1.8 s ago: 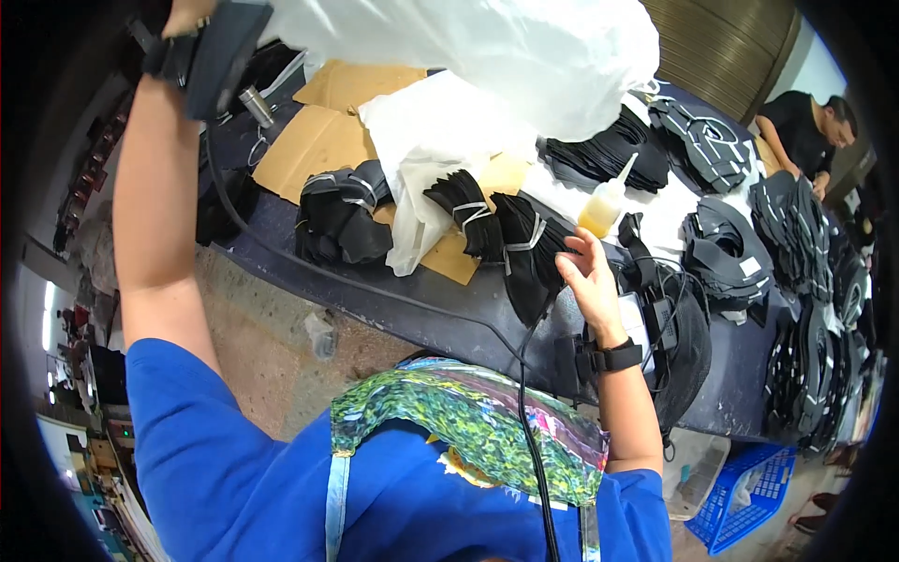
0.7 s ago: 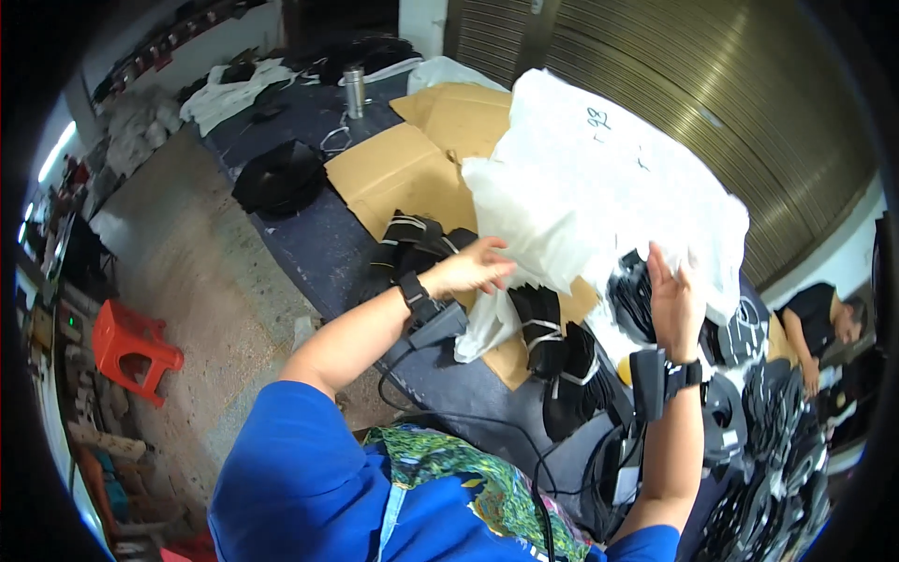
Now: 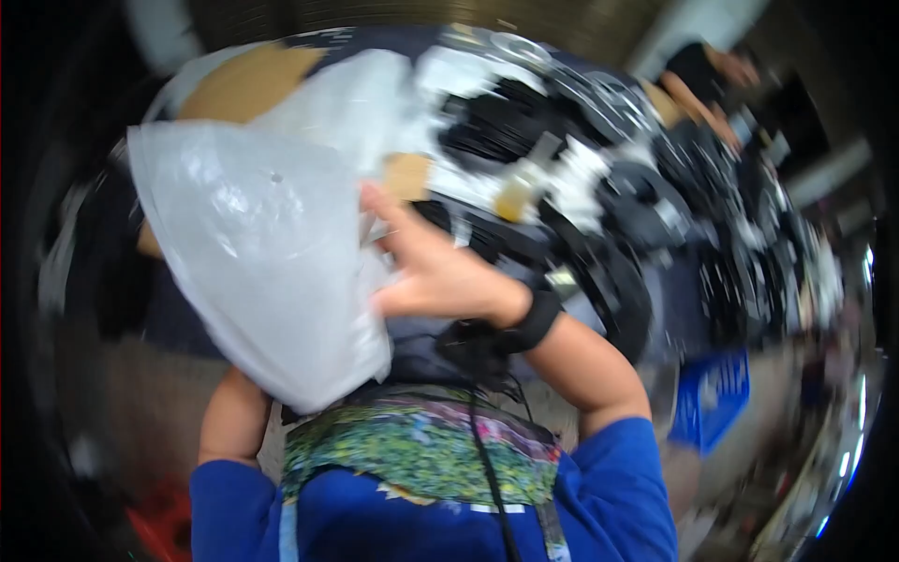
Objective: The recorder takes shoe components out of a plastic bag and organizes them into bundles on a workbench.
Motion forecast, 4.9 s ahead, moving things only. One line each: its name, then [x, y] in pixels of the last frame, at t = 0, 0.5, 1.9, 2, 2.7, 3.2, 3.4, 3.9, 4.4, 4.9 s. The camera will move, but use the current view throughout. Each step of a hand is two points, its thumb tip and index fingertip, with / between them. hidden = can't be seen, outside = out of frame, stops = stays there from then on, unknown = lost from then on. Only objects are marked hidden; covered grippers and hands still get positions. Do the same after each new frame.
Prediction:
white plastic bag: [267, 253] [719, 425] hidden hidden hidden hidden hidden hidden hidden hidden
bundle of black shoe pieces: [380, 230] [380, 230] [380, 230] [380, 230] [381, 222] [362, 255] [378, 262] [423, 273] [433, 269] [416, 256]
white tie strip: [385, 229] [385, 229] [385, 229] [385, 229] [385, 228] [377, 273] [383, 281] [433, 301] [452, 309] [433, 302]
left hand: [360, 269]/[356, 200] [475, 276]/[505, 241] [288, 286]/[277, 266] [286, 287]/[274, 266] [248, 271]/[207, 240] [310, 298]/[296, 257] [344, 283]/[381, 249] [428, 268]/[442, 268] [427, 255]/[439, 257] [440, 262]/[438, 250]
right hand: [363, 305]/[352, 184] [709, 435]/[719, 430] [567, 292]/[567, 269] [533, 290]/[531, 262] [395, 236]/[392, 193] [397, 273]/[389, 217] [415, 276]/[397, 248] [450, 301]/[453, 274] [490, 342]/[495, 336] [452, 308]/[459, 304]

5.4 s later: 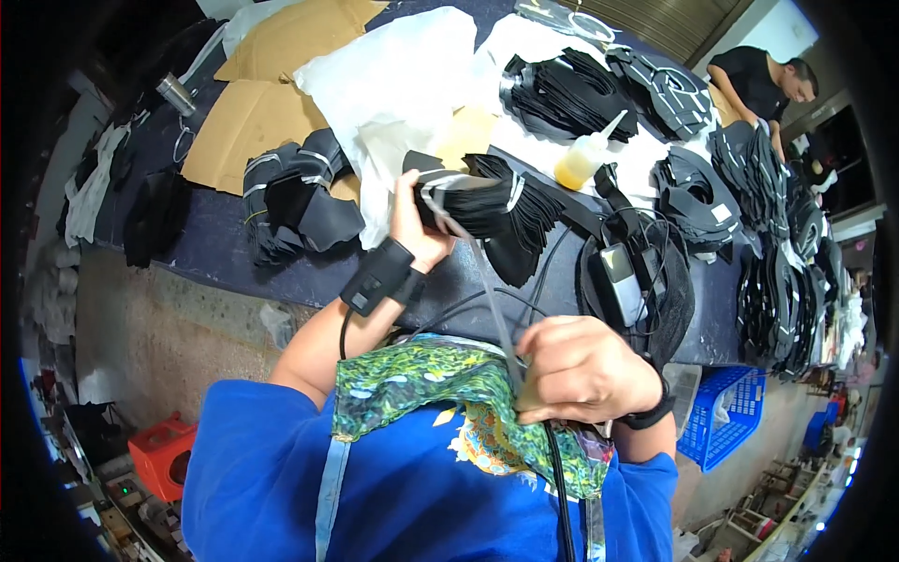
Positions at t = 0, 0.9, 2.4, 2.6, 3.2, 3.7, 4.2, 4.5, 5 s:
bundle of black shoe pieces: [461, 201] [501, 302] [443, 219] [441, 223] [460, 234] [452, 241] [452, 247] [438, 247] [438, 248]
white tie strip: [480, 267] [654, 191] [598, 181] stops
left hand: [410, 172]/[442, 174] [471, 331]/[519, 269] [414, 187]/[426, 182] [435, 199]/[428, 182] [426, 204]/[446, 187] [432, 215]/[444, 193] [439, 215]/[443, 195] [420, 243]/[432, 193] [434, 267]/[429, 206]
right hand: [532, 416]/[549, 393] [793, 124]/[791, 119] [500, 244]/[497, 210] [478, 244]/[475, 240] [507, 238]/[485, 249] [503, 252]/[487, 262] [492, 255]/[486, 271] [487, 253]/[478, 272] [479, 241]/[465, 266]

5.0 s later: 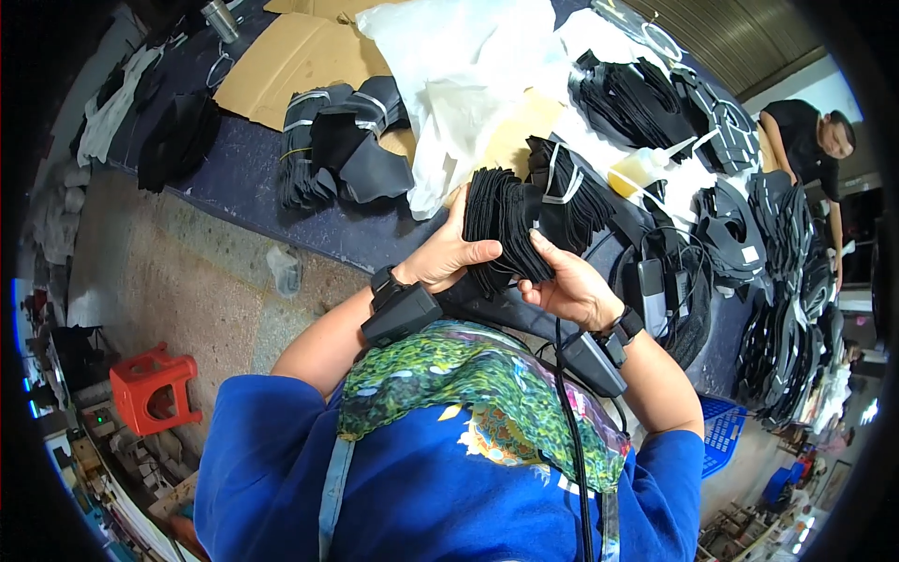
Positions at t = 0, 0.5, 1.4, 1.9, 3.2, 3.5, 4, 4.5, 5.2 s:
bundle of black shoe pieces: [500, 228] [490, 229] [412, 213] [403, 220] [448, 72] [450, 80] stops
bundle of long black shoe pieces: [569, 194] [569, 194] [569, 194] [569, 194] [554, 181] [585, 195] [574, 215] [554, 205] [554, 212]
stack of black shoe pieces: hidden hidden [605, 122] [521, 27] [487, 102] stops
knotted white tie strip: [565, 185] [565, 185] hidden hidden [534, 197] [554, 202] [547, 206] [541, 200] [614, 212]
left hand: [497, 246]/[490, 181] [490, 273]/[475, 185] [374, 254]/[412, 180] [357, 267]/[404, 191] [445, 73]/[419, 62] [492, 149]/[502, 145] [548, 256]/[559, 197] [528, 242]/[515, 175] [530, 234]/[531, 166]
right hand: [537, 229]/[516, 251] [526, 227]/[506, 254] [648, 139]/[607, 147] [520, 65]/[516, 70] [547, 207]/[577, 163] [571, 211]/[592, 179] [594, 200]/[565, 191] [548, 235]/[555, 244] [753, 266]/[739, 284]

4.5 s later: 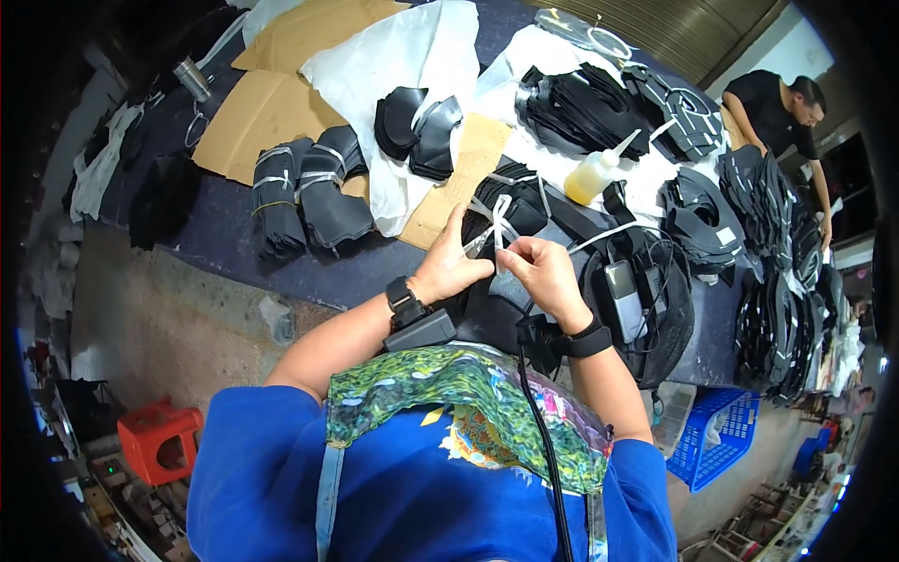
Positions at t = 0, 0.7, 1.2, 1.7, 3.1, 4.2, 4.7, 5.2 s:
bundle of long black shoe pieces: [501, 225] [499, 229] [504, 218] [492, 218] [475, 214] [499, 200] [495, 203] [482, 225]
knotted white tie strip: [499, 222] [556, 222] [516, 226] [578, 209] [521, 261] stops
left hand: [486, 264]/[467, 202] [486, 256]/[480, 191] [486, 253]/[471, 181] [477, 237]/[469, 191] [429, 257]/[446, 199] [460, 290]/[461, 204] unknown
right hand: [500, 254]/[511, 262] [706, 245]/[696, 267] [531, 254]/[540, 244] [730, 241]/[713, 267] [783, 119]/[780, 129] [519, 263]/[555, 209] [517, 277]/[541, 224] [515, 303]/[525, 251]

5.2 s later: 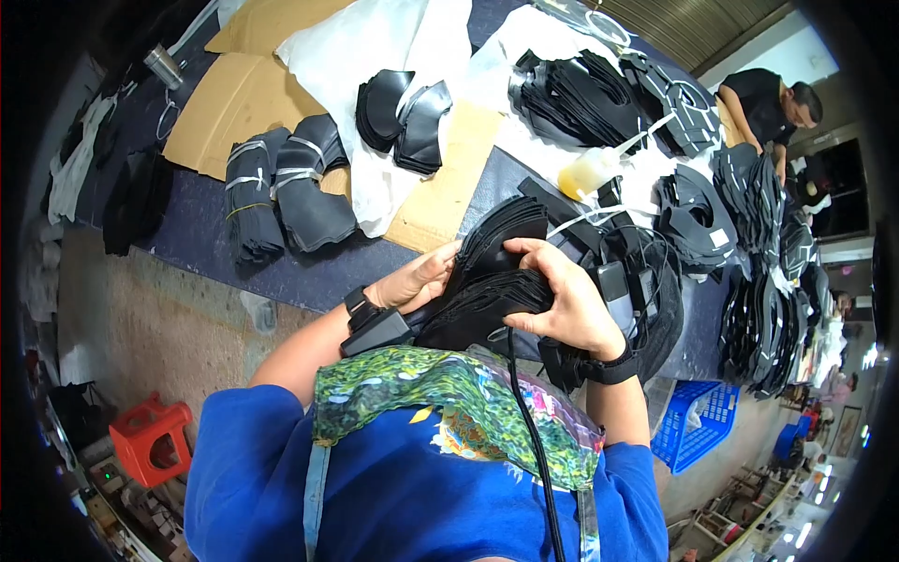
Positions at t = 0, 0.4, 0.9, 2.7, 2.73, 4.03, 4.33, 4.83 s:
bundle of long black shoe pieces: [489, 267] [473, 252] [407, 221] [404, 244] [404, 244] [426, 219] [442, 198] [424, 126]
stack of long black shoe pieces: [485, 309] [479, 306] [514, 105] [458, 91] [453, 100] [355, 92] stops
left hand: [444, 257]/[486, 247] [478, 255]/[491, 237] [400, 229]/[406, 207] [402, 256]/[409, 230] [402, 256]/[409, 229] [429, 250]/[434, 217] [437, 196]/[443, 177] [420, 186]/[403, 142]
right hand: [511, 317]/[522, 263] [509, 321]/[505, 262] [574, 123]/[577, 128] [508, 125]/[487, 96] [509, 123]/[485, 97] [443, 193]/[423, 156] [457, 162]/[454, 150] [438, 127]/[462, 104]

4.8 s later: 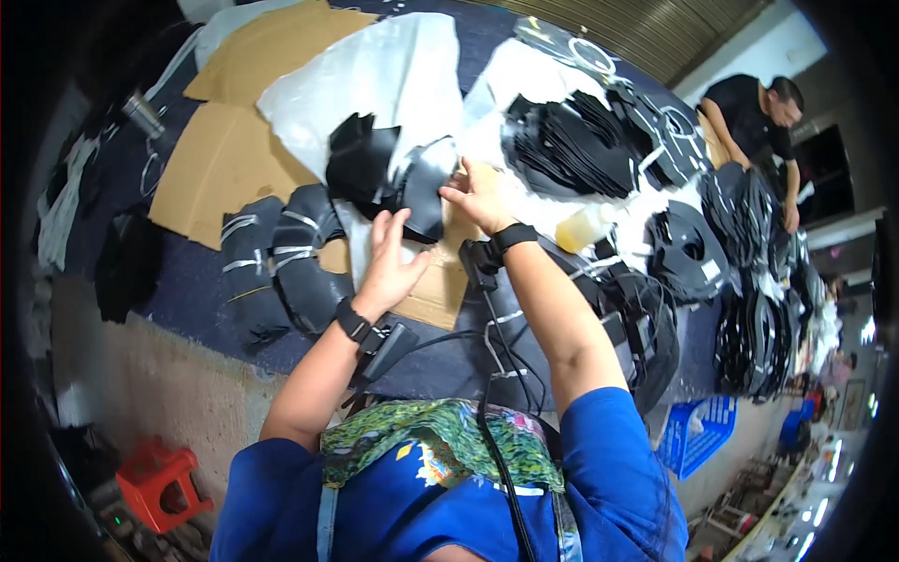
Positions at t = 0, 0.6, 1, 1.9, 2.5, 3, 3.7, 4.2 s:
tied bundle of curved dark gray pieces: [301, 259] [301, 259] [301, 259] [316, 233] [301, 297] [436, 335] [444, 328] [457, 330]
left hand: [425, 254]/[406, 209] [435, 312]/[442, 298] [429, 312]/[431, 302] [331, 244]/[271, 217] [305, 323]/[264, 268] [428, 325]/[448, 295] [447, 313]/[453, 289] [462, 306]/[469, 289]
right hand: [439, 188]/[460, 159] [569, 388]/[566, 370] [615, 387]/[613, 377] [509, 339]/[501, 336] [501, 339]/[490, 328] [495, 334]/[492, 326] [478, 301]/[478, 296] [500, 278]/[502, 273]

